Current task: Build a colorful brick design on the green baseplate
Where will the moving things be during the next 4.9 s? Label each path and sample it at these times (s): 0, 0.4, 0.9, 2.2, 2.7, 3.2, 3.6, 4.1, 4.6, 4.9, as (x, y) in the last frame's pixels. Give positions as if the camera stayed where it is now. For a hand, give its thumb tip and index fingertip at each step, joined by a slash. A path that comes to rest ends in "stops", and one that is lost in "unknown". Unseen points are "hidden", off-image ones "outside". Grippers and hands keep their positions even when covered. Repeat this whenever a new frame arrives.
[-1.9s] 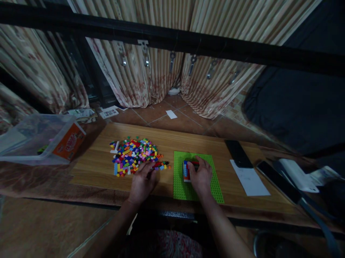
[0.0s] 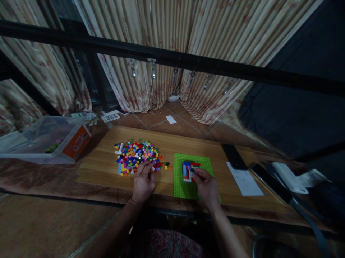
small red brick: hidden hidden hidden hidden hidden (156, 169) (186, 175) (186, 172) (189, 171) (186, 167)
left hand: (152, 171)/(155, 164) (152, 171)/(155, 164) (152, 171)/(155, 164) (146, 172)/(152, 165) (141, 172)/(145, 169) (144, 172)/(148, 167) (147, 172)/(150, 167) stops
right hand: (193, 173)/(193, 170) (191, 171)/(189, 170) (189, 169)/(188, 167) (197, 170)/(195, 171) (162, 175)/(157, 173) (160, 170)/(156, 171) (187, 179)/(185, 175) (187, 174)/(185, 173) (190, 172)/(188, 170) (187, 168)/(189, 168)

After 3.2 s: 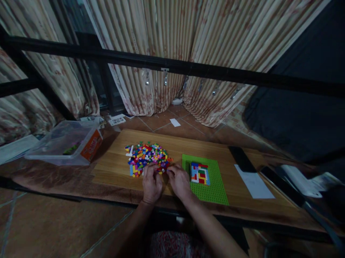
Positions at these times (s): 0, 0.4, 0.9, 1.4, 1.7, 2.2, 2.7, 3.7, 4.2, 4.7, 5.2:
long red brick: hidden hidden hidden hidden hidden hidden (170, 162) (169, 167) (209, 175) (201, 165) (202, 166)
small red brick: (167, 170) (196, 177) (195, 174) (198, 173) (195, 169) hidden hidden hidden hidden hidden hidden
right hand: (170, 171)/(166, 172) (197, 180)/(195, 177) (197, 175)/(194, 175) (200, 174)/(198, 172) (196, 170)/(198, 170) (195, 171)/(198, 176) (174, 169)/(168, 166) (175, 170)/(171, 169) (214, 177)/(211, 176) (208, 168)/(206, 165) (207, 168)/(206, 164)

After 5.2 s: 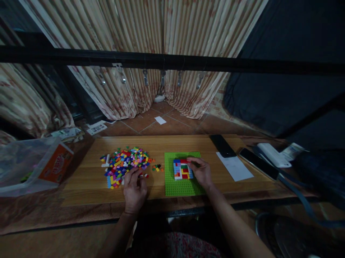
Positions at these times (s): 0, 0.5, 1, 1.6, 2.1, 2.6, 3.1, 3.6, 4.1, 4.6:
long white brick: (108, 159) (108, 159) (108, 159) (108, 159) (108, 159) (110, 158) (172, 192) (188, 165) (184, 164) (184, 164)
left hand: (142, 178)/(143, 171) (141, 177)/(143, 172) (141, 178)/(143, 172) (124, 187)/(126, 178) (97, 176)/(98, 171) (106, 163)/(108, 164) (172, 194)/(173, 197) (173, 165)/(174, 159) (180, 162)/(182, 159) (180, 162)/(182, 159)
right hand: (189, 163)/(187, 160) (187, 162)/(187, 157) (184, 159)/(184, 160) (187, 160)/(185, 161) (187, 162)/(186, 160) (195, 156)/(189, 158) (180, 195)/(173, 189) (194, 167)/(191, 166) (189, 163)/(188, 163) (188, 162)/(188, 160)

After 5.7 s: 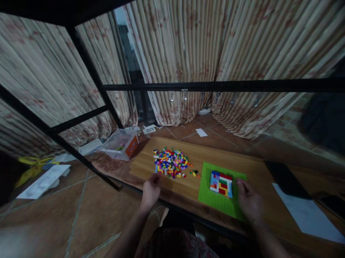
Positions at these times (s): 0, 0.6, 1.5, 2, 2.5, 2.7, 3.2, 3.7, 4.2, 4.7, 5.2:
long light blue brick: (156, 168) (156, 168) (154, 165) (217, 181) (230, 180) (229, 180) (224, 180) stops
left hand: (160, 179)/(162, 176) (153, 159)/(155, 157) (155, 168)/(156, 167) (218, 184)/(220, 183) (230, 182)/(231, 183) (228, 181)/(228, 180) (219, 174)/(221, 171) (220, 176)/(222, 172) (186, 179)/(188, 176) (157, 174)/(158, 168) (160, 169)/(162, 165)
right hand: (239, 183)/(236, 181) (238, 183)/(237, 183) (237, 184)/(235, 181) (239, 181)/(234, 179) (235, 181)/(234, 179) (234, 181)/(233, 179) (233, 181)/(233, 179) (233, 181)/(231, 181) (238, 182)/(232, 184) (236, 185)/(233, 185) (235, 185)/(234, 186)

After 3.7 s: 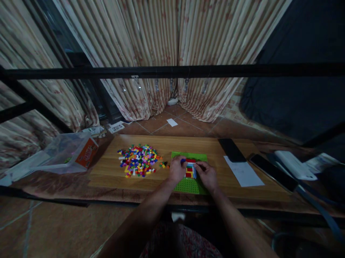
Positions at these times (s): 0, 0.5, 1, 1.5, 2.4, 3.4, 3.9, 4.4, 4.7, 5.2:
small pink brick: hidden hidden hidden hidden hidden hidden hidden (143, 157) (163, 188) (190, 178)
left hand: (185, 163)/(187, 159) (153, 176)/(156, 172) (122, 179)/(124, 172) (126, 171)/(128, 166) (121, 157)/(127, 152) unknown
right hand: (195, 165)/(195, 165) (199, 165)/(196, 167) (198, 167)/(197, 167) (198, 168)/(198, 168) (198, 168)/(199, 168) (197, 167)/(197, 167) (197, 168)/(197, 167) (186, 165)/(185, 163) (162, 188)/(159, 185) (190, 177)/(189, 175)

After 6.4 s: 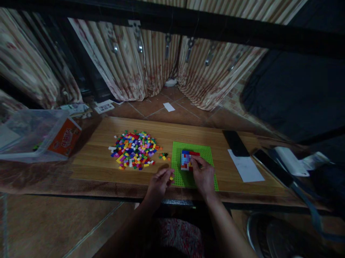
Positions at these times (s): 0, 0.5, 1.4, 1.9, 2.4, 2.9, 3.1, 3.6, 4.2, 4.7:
small yellow brick: (171, 178) (171, 179) (171, 175) (176, 184) (170, 185) (199, 170) (198, 169) (192, 161) (191, 160) (190, 157)
left hand: (172, 171)/(174, 172) (172, 171)/(174, 173) (172, 170)/(173, 172) (179, 183)/(178, 179) (170, 188)/(171, 184) (175, 182)/(174, 179) (178, 178)/(177, 175) (181, 167)/(183, 159) stops
right hand: (193, 159)/(190, 158) (191, 156)/(197, 152) (199, 157)/(201, 151) (182, 185)/(177, 178) (172, 189)/(168, 183) (201, 172)/(199, 166) (202, 170)/(199, 166) (195, 161)/(192, 160) (195, 159)/(192, 158) (193, 158)/(191, 158)

